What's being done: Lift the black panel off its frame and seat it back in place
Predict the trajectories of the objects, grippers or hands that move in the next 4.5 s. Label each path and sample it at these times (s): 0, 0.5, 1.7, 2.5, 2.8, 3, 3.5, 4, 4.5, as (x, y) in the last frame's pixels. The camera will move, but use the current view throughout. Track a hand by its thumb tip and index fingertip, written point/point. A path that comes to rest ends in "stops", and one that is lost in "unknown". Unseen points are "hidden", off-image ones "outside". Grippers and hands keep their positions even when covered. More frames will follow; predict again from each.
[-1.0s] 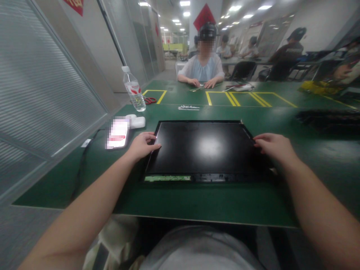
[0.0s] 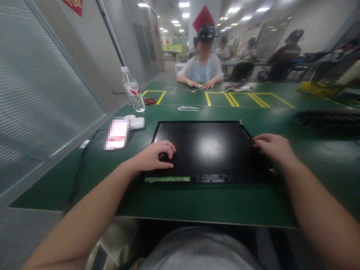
left hand: (174, 166)/(169, 162) (175, 173)/(175, 169) (170, 173)/(172, 176) (170, 173)/(172, 176) (164, 146)/(164, 143) (154, 140)/(152, 138) (153, 144)/(157, 144) (153, 136)/(154, 130) (159, 136)/(155, 127)

